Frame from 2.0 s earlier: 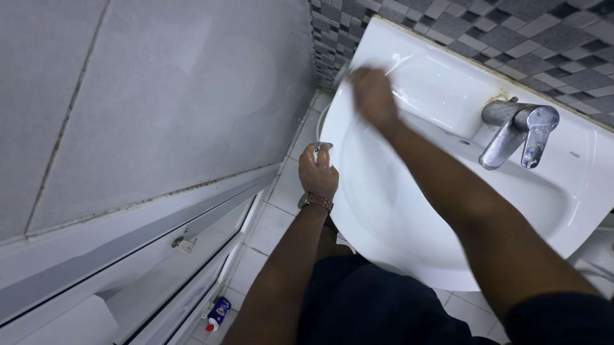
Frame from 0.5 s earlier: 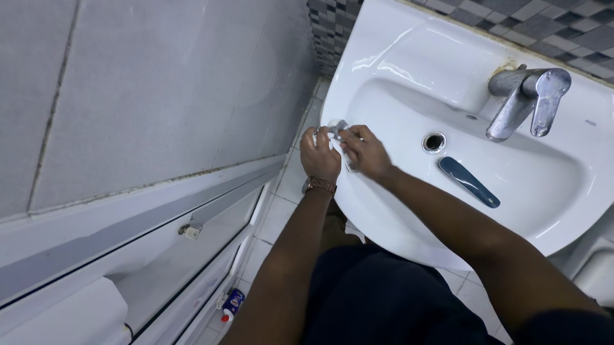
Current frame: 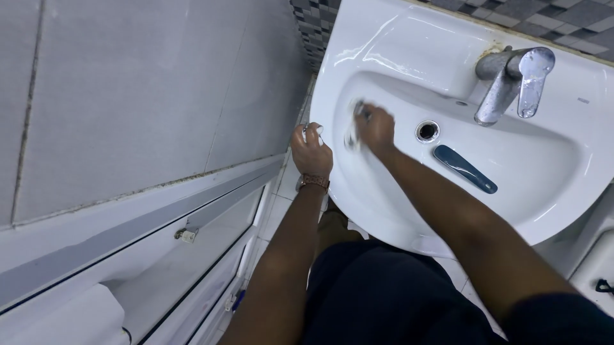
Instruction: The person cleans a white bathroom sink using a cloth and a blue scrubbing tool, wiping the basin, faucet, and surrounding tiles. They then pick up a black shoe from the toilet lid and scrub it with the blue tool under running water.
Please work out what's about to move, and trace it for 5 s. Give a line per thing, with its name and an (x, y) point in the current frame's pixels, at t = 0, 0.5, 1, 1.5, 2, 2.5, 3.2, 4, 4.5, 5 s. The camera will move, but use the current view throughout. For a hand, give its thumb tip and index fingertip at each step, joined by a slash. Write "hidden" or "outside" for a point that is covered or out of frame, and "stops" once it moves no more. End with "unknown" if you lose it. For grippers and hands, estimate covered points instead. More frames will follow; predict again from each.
white and grey sock-like cloth: (356, 125) (365, 124) (357, 143) (346, 173) (328, 98) (419, 218) (433, 225) (445, 227) (499, 233) (500, 235)
white and grey sock-like cloth: (315, 133) (313, 133) (313, 136) (313, 136) (314, 138) (338, 94) (350, 158) (375, 216) (411, 243) (430, 249)
left hand: (313, 144)/(313, 126) (313, 142)/(313, 126) (314, 144)/(312, 126) (314, 142)/(311, 127) (316, 135)/(311, 124) (337, 104)/(345, 89) (354, 174)/(355, 159) (375, 237)/(380, 209) (409, 268)/(416, 243) (440, 274)/(438, 247)
right hand: (359, 114)/(361, 107) (358, 127)/(361, 119) (352, 150)/(355, 139) (349, 183)/(344, 170) (330, 110)/(328, 95) (424, 231)/(425, 215) (439, 235)/(438, 223) (452, 237)/(450, 226) (506, 241)/(506, 232) (503, 243)/(505, 234)

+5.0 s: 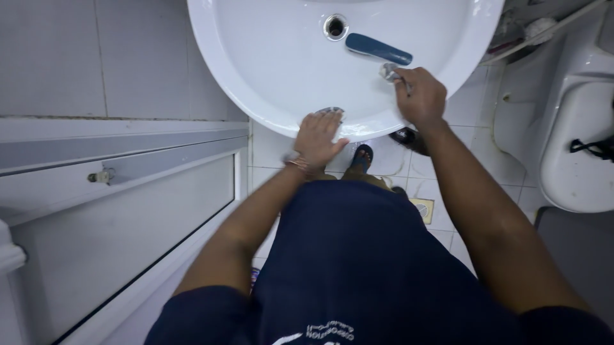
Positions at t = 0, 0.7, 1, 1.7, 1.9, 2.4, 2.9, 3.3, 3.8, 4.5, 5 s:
white and grey sock-like cloth: (391, 74) (492, 87) (491, 149) (494, 170) (496, 169) (495, 175) (482, 165) (480, 159) (464, 157) (465, 151) (446, 139)
white and grey sock-like cloth: (331, 115) (366, 113) (429, 84) (499, 5) outside (472, 16) (439, 63) (407, 97) (373, 105) (322, 109) (302, 109)
left hand: (349, 138)/(338, 110) (381, 143)/(371, 110) (447, 121)/(434, 82) (500, 48)/(503, 7) (507, 11)/outside (491, 44)/(476, 12) (453, 87)/(441, 62) (408, 121)/(408, 97) (377, 122)/(376, 105) (321, 126)/(318, 124) (300, 123)/(304, 114)
right hand: (397, 81)/(396, 70) (504, 81)/(499, 73) (502, 142)/(496, 140) (506, 163)/(500, 158) (508, 162)/(504, 159) (507, 168)/(502, 161) (493, 157)/(488, 153) (491, 151)/(485, 148) (474, 146)/(468, 143) (476, 142)/(470, 139) (457, 128)/(452, 124)

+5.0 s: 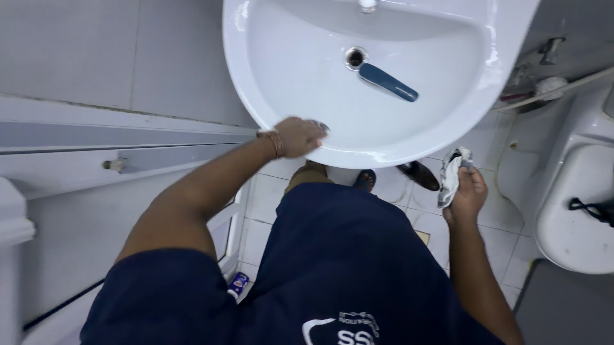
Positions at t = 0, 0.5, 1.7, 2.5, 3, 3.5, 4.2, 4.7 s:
white and grey sock-like cloth: (451, 176) (431, 169) (430, 174) (345, 111) (343, 105) (331, 106) (385, 96) (333, 107)
white and grey sock-like cloth: (319, 127) (280, 84) (351, 116) (315, 85) (312, 80) (309, 83) (281, 67) (315, 100)
left hand: (316, 139)/(320, 132) (274, 101)/(282, 89) (344, 137)/(358, 124) (317, 108)/(326, 92) (314, 103)/(322, 87) (309, 105)/(318, 87) (280, 82)/(288, 62) (313, 122)/(322, 110)
right hand: (463, 167)/(458, 163) (443, 161)/(441, 156) (443, 168)/(442, 161) (349, 120)/(343, 119) (346, 117)/(347, 118) (343, 121)/(334, 111) (396, 107)/(389, 106) (331, 125)/(329, 117)

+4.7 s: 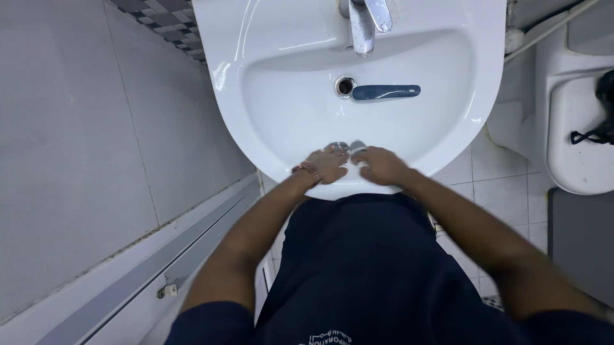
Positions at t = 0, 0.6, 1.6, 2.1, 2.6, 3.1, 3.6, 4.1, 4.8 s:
white and grey sock-like cloth: (358, 150) (358, 133) (393, 105) (351, 126) (348, 143) (379, 113) (311, 132) (265, 114) (236, 20)
white and grey sock-like cloth: (337, 149) (328, 137) (294, 107) (321, 128) (334, 143) (296, 113) (288, 148) (217, 56) (192, 4)
left hand: (345, 172)/(346, 155) (334, 158)/(331, 136) (311, 137)/(302, 109) (326, 149)/(330, 124) (341, 161)/(337, 152) (316, 141)/(303, 115) (305, 163)/(298, 151) (238, 88)/(225, 61) (218, 40)/(203, 11)
right hand: (364, 169)/(357, 161) (367, 153)/(359, 148) (388, 124)/(384, 114) (359, 145)/(357, 141) (354, 157)/(349, 149) (381, 132)/(380, 127) (313, 150)/(307, 137) (267, 131)/(261, 121) (257, 36)/(251, 35)

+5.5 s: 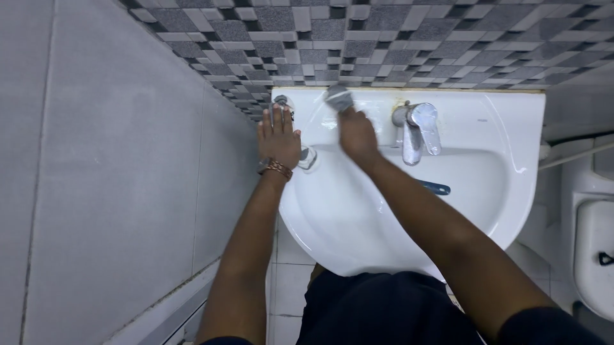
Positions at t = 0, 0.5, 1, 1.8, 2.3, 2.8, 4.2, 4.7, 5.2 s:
white and grey sock-like cloth: (339, 100) (355, 205) (390, 240) stops
white and grey sock-like cloth: (283, 105) (348, 173) (372, 243) stops
blue scrubbing brush: (432, 187) (432, 187) (432, 187) (432, 187) (432, 187) (432, 187) (432, 187) (432, 187) (430, 202)
chrome faucet lever: (428, 127) (428, 127) (432, 122) (440, 133) (445, 145) stops
left hand: (297, 133)/(285, 109) (337, 194)/(350, 171) (397, 204)/(394, 182) (379, 211)/(378, 193) (377, 214)/(375, 197) (396, 187)/(392, 182) (412, 151)/(408, 132) (428, 158)/(418, 127) (425, 173)/(410, 146)
right hand: (342, 125)/(341, 121) (373, 214)/(360, 207) (431, 169)/(447, 138) (421, 176)/(433, 148) (407, 183)/(412, 153) (431, 198)/(434, 193) (438, 188)/(433, 192) (458, 142)/(441, 148) (434, 211)/(431, 194)

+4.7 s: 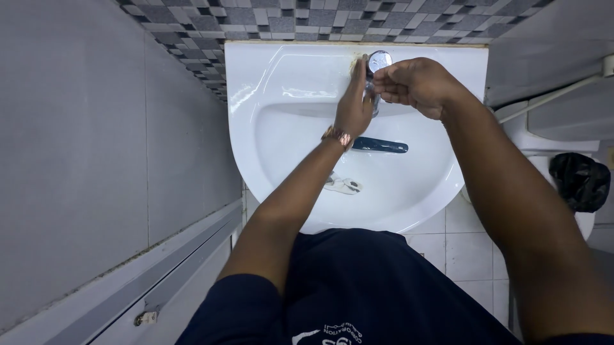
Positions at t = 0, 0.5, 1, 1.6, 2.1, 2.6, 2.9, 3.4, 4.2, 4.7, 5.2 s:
blue scrubbing brush: (379, 145) (378, 146) (364, 162) (391, 129) (370, 129) (364, 98) (371, 102) (393, 143) (400, 128) (412, 131) (449, 114)
chrome faucet lever: (382, 69) (382, 69) (380, 73) (386, 70) (386, 70) (386, 70) (386, 70) (379, 61) (369, 62) (369, 67) (369, 67)
left hand: (370, 92)/(359, 59) (369, 109)/(353, 82) (382, 100)/(395, 77) (344, 83)/(349, 81) (346, 92)/(364, 98) (341, 91)/(361, 94) (343, 93)/(362, 97) (397, 74)/(376, 41) (376, 68)/(367, 28) (357, 91)/(374, 91) (363, 88)/(369, 84)
right hand: (392, 65)/(378, 74) (383, 153)/(381, 138) (379, 169)/(374, 160) (390, 145)/(395, 120) (376, 147)/(371, 122) (370, 113)/(368, 90) (377, 116)/(377, 93) (394, 152)/(401, 133) (383, 144)/(388, 118) (387, 142)/(389, 117) (399, 110)/(409, 90)

